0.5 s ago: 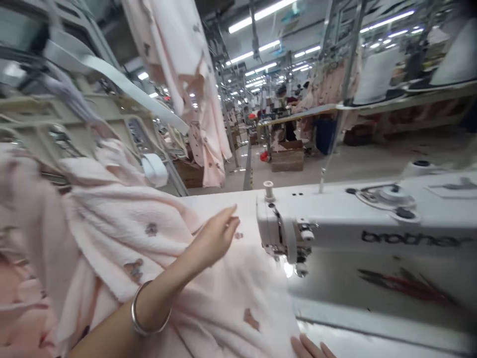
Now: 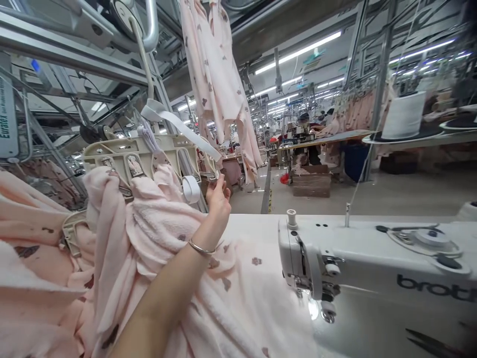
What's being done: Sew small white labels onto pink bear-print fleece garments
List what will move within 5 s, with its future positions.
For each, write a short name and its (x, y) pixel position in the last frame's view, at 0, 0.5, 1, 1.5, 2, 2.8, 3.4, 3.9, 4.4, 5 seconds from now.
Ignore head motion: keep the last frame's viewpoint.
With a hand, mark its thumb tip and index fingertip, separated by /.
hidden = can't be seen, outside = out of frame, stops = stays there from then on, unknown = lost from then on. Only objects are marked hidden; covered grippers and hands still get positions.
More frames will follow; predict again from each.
pink bear-print fleece garment: (201, 264) (201, 264) (201, 264) (201, 264) (195, 278) (206, 278) stops
small white label: (221, 179) outside outside outside (287, 313) (301, 331) (301, 328) stops
left hand: (222, 175)/(220, 177) outside (274, 357)/(263, 357) (276, 351)/(267, 355) (287, 303)/(284, 308) (303, 322)/(296, 327) (302, 319)/(296, 325) (288, 324)/(294, 312) outside/(306, 339) (280, 357)/(306, 339)

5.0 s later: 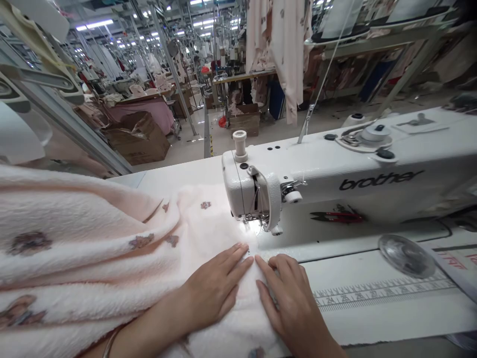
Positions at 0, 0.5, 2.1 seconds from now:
pink bear-print fleece garment: (134, 259) (132, 250) (121, 249)
small white label: (250, 252) (245, 239) (244, 228)
left hand: (234, 285)/(254, 259) (232, 271)/(249, 248) (232, 247)/(244, 229)
right hand: (265, 280)/(256, 259) (269, 222)/(254, 217) (273, 253)/(251, 234)

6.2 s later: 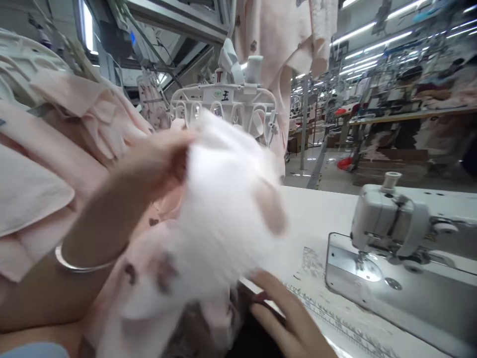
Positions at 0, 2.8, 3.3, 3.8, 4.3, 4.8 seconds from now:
pink bear-print fleece garment: (212, 224) (282, 221) (282, 221) (282, 221) (282, 221) (266, 215)
small white label: hidden hidden hidden (379, 274) (362, 278) (348, 255)
left hand: (210, 145)/(217, 169) (289, 151)/(284, 145) (280, 139)/(292, 137) (345, 267)/(376, 273) (368, 271)/(351, 274) (340, 248)/(337, 253)

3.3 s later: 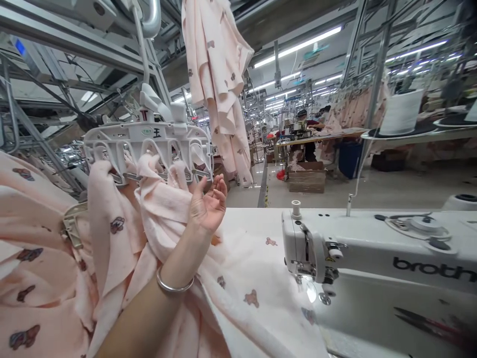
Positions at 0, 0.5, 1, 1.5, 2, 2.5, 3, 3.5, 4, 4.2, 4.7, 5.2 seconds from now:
pink bear-print fleece garment: (216, 278) (216, 278) (216, 278) (202, 267) (204, 270) (207, 268) (207, 270) (205, 271) (202, 271) stops
small white label: hidden (315, 350) outside (282, 305) (293, 315) (305, 325) (306, 328) (305, 326) (305, 325) (306, 323) (306, 325) (307, 313)
left hand: (207, 177)/(217, 175) (278, 332)/(303, 333) (298, 326)/(288, 331) (278, 288)/(277, 295) (282, 278)/(285, 284) (299, 298)/(296, 304) (298, 299)/(296, 304) (298, 298)/(296, 304) (291, 327)/(300, 307) (293, 348)/(306, 315) (293, 346)/(308, 317) (288, 330)/(302, 306)

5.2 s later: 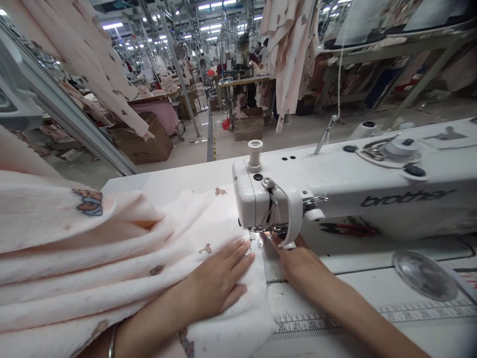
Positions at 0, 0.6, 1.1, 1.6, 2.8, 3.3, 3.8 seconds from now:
pink bear-print fleece garment: (134, 264) (137, 261) (132, 264) (134, 262) outside stops
small white label: (254, 245) (250, 242) (251, 242) (250, 237) (230, 256) hidden hidden
left hand: (243, 289)/(255, 259) (240, 279)/(252, 250) (242, 277)/(252, 249) (242, 262)/(249, 242) unknown
right hand: (284, 252)/(258, 235) (280, 266)/(255, 246) (280, 267)/(255, 246) (284, 269)/(256, 244) unknown

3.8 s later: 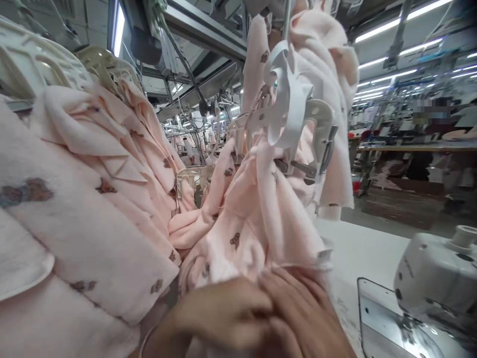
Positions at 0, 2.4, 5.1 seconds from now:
pink bear-print fleece garment: (250, 239) (196, 253) (271, 250)
right hand: (278, 318)/(262, 282) outside/(289, 324) outside

